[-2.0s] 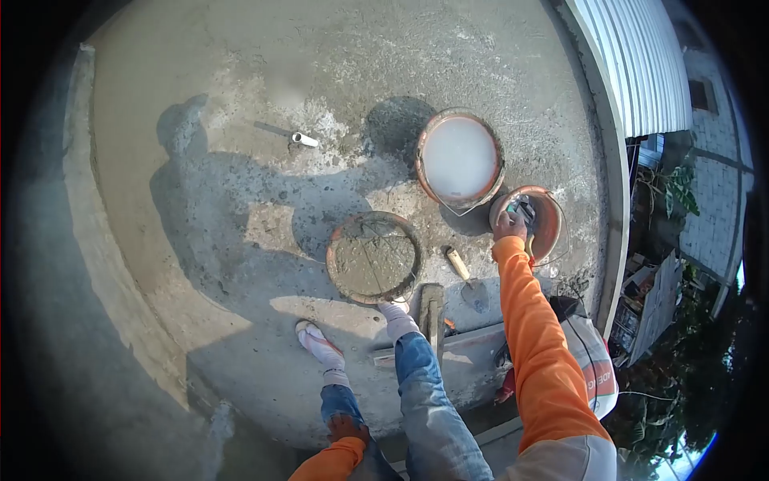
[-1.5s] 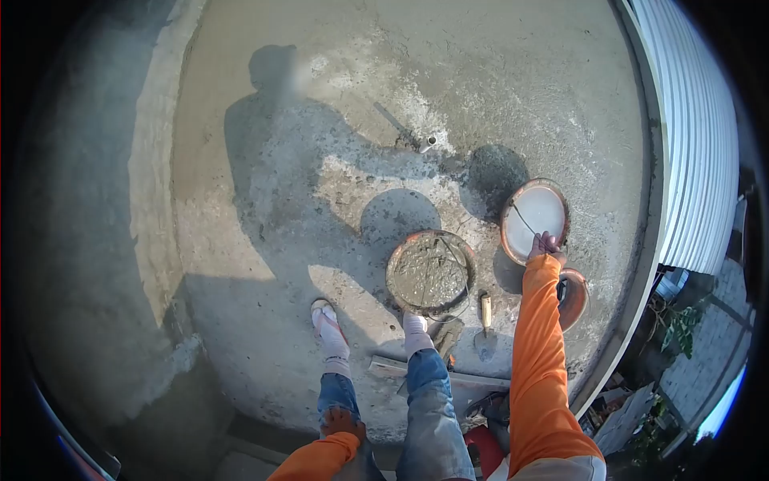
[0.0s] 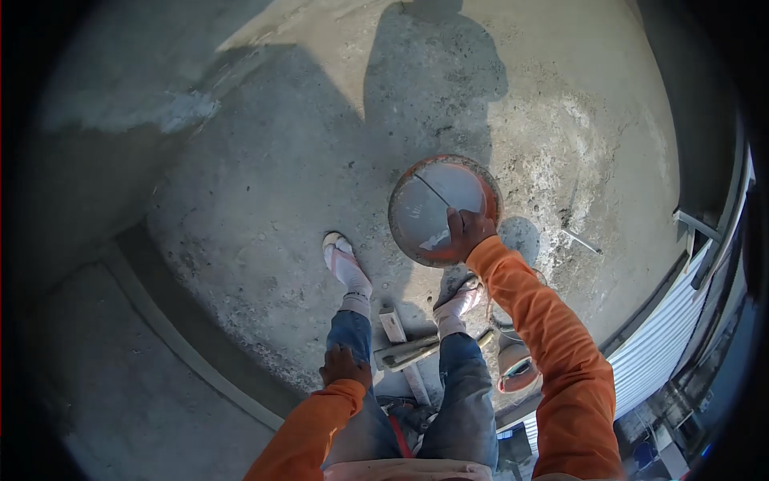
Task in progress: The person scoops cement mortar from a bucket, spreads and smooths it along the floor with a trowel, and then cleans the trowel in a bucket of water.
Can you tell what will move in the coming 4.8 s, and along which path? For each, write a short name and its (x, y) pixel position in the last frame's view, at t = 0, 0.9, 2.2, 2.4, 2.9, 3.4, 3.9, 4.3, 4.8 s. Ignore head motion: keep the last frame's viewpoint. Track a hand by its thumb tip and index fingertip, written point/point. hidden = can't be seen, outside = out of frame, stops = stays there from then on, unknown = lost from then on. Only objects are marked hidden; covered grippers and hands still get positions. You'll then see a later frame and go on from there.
orange water bucket: (443, 210) (359, 76) (411, 41) (424, 60) (371, 100) (278, 98) (311, 135) (239, 148) (212, 169)
left hand: (358, 363)/(345, 349) (326, 343)/(317, 332) (379, 320)/(373, 319) (375, 322)/(366, 319) (343, 333)/(336, 331) (319, 346)/(318, 344) (304, 354)/(301, 352) (282, 361)/(282, 358) (272, 361)/(276, 358)
right hand: (438, 232)/(453, 215) (324, 29)/(341, 30) outside/(421, 8) (401, 6)/(421, 23) (316, 70)/(326, 65) (239, 75)/(259, 81) (244, 131)/(249, 124) (190, 148)/(192, 134) (160, 179)/(168, 166)

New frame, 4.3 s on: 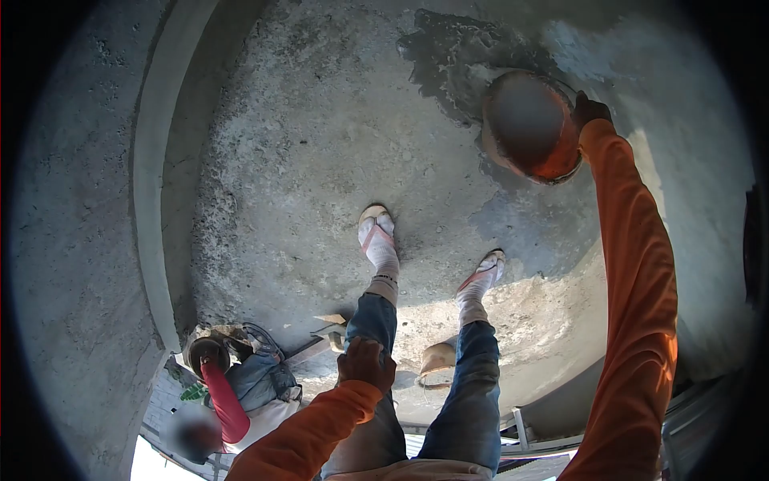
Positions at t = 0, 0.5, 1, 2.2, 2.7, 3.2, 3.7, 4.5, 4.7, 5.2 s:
orange water bucket: (531, 126) (513, 103) (461, 49) (446, 212) (419, 261) (420, 257) (431, 268) (470, 381) (469, 382) (481, 374)
left hand: (386, 357)/(379, 348) (372, 347)/(366, 338) (365, 319)/(360, 316) (264, 63)/(265, 56) outside outside (221, 173)/(221, 158) (216, 272)/(205, 243) (243, 310)/(231, 275) (354, 382)/(365, 363)
right hand: (570, 103)/(581, 102) (556, 66)/(567, 80) outside/(494, 9) (496, 250)/(469, 262) (440, 315)/(417, 324) (435, 307)/(412, 313) (434, 313)/(412, 316) (468, 389)/(451, 387) (469, 388)/(455, 384) (491, 383)/(486, 379)

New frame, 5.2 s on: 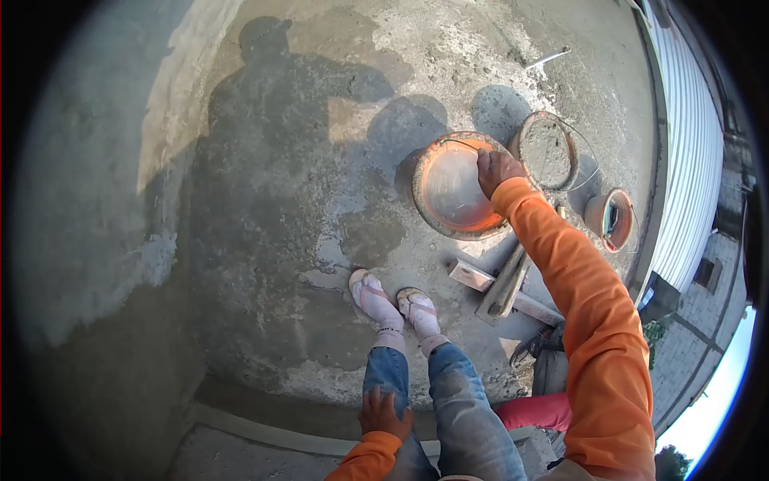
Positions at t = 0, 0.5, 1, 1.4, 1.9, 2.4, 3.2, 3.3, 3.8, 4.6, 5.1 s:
orange water bucket: (464, 185) (449, 98) (471, 25) (493, 9) (475, 2) (484, 36) (538, 140) (541, 163) (550, 244) (564, 289) (561, 326)
left hand: (404, 410)/(390, 396) (383, 364)/(371, 354) (464, 334)/(449, 336) (478, 322)/(464, 325) (470, 325)/(462, 329) (462, 329)/(453, 333) (406, 355)/(391, 339) (401, 358)/(388, 343) (404, 369)/(389, 350) (395, 373)/(371, 352) (393, 384)/(370, 363)
right hand: (479, 158)/(482, 158) (463, 58)/(464, 47) outside outside outside (499, 21)/(509, 41) (571, 145)/(568, 169) (578, 167)/(574, 192) (581, 258)/(572, 280) (592, 309)/(580, 328) (586, 344)/(573, 358)

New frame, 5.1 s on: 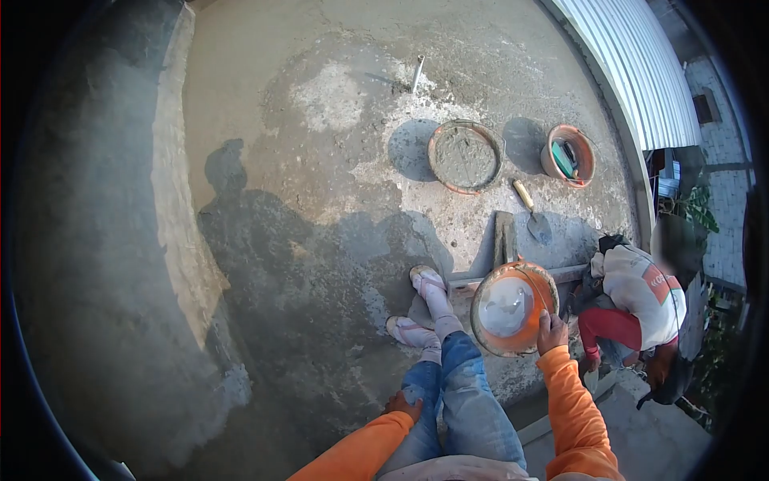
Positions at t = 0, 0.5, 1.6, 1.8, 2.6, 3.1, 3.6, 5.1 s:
orange water bucket: (514, 308) (522, 316) (587, 227) (592, 218) (585, 215) stops
long wooden plastering float: (506, 240) (506, 240) (506, 240) (506, 240) (516, 261) (508, 265) (547, 233) (508, 138)
left hand: (419, 401)/(400, 393) (422, 404)/(402, 395) (469, 397)/(450, 393) (491, 395)/(472, 394) (518, 384)/(500, 383) (495, 388)/(482, 381) (474, 380)/(464, 375) (468, 131)/(471, 137)
right hand: (544, 311)/(544, 325) (550, 320)/(552, 334) (614, 229)/(606, 231) (614, 212)/(609, 214) (526, 270)/(534, 267) (510, 282)/(524, 275) (554, 258)/(567, 251) (515, 195)/(525, 192)

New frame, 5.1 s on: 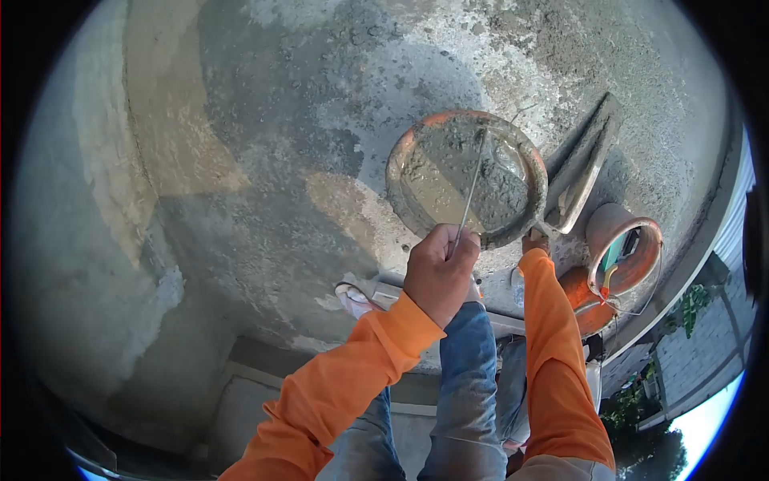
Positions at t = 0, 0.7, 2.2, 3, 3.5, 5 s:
bucket of cement mortar: (466, 179) (273, 253) (184, 288) (179, 285) (186, 289) (177, 291)
wooden-handled pointed trowel: (523, 274) (522, 265) (199, 278) (191, 260) (193, 274) (170, 252)
left hand: (475, 235)/(475, 242) (224, 309)/(227, 313) (278, 333)/(280, 330) (208, 302)/(216, 289) (213, 302)/(218, 287) (199, 297)/(200, 285)
right hand: (525, 238)/(541, 239) (515, 276)/(518, 260) (213, 307)/(213, 291) (193, 270)/(191, 258) (194, 284)/(199, 275) (168, 249)/(163, 242)

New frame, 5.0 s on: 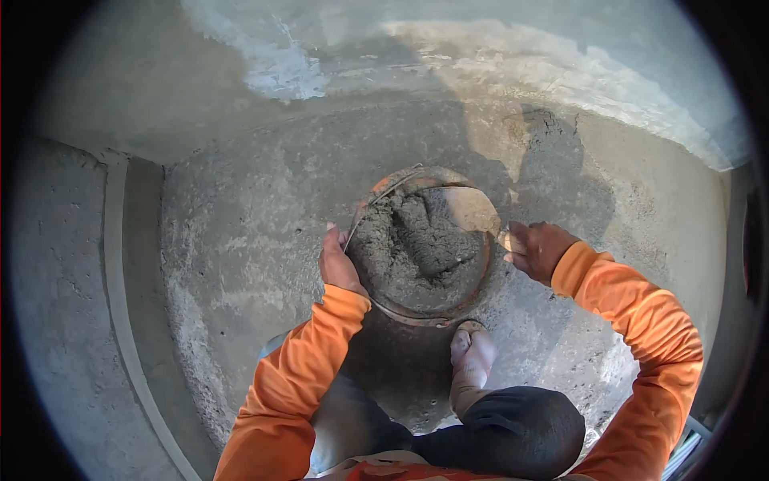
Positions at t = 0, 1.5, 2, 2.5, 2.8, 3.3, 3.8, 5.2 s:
bucket of cement mortar: (421, 245) (439, 220) (417, 236) (420, 245) (441, 241) (422, 248) (330, 272) (276, 290)
wooden-handled pointed trowel: (483, 221) (506, 113) (481, 182) (480, 208) (478, 246) (465, 294) (426, 104) (347, 323)
left hand: (327, 227)/(356, 233) (315, 242)/(352, 242) (332, 224)/(364, 229) (340, 222)/(364, 227) (368, 223)/(392, 228) (329, 239)/(363, 244) (238, 281)/(268, 285) (241, 273)/(268, 274)
right hand: (517, 252)/(519, 227) (534, 137)/(525, 117) (534, 215)/(519, 184) (536, 236)/(519, 206) (501, 281)/(498, 261) (496, 322)/(489, 320) (448, 123)/(438, 105) (378, 342)/(380, 340)

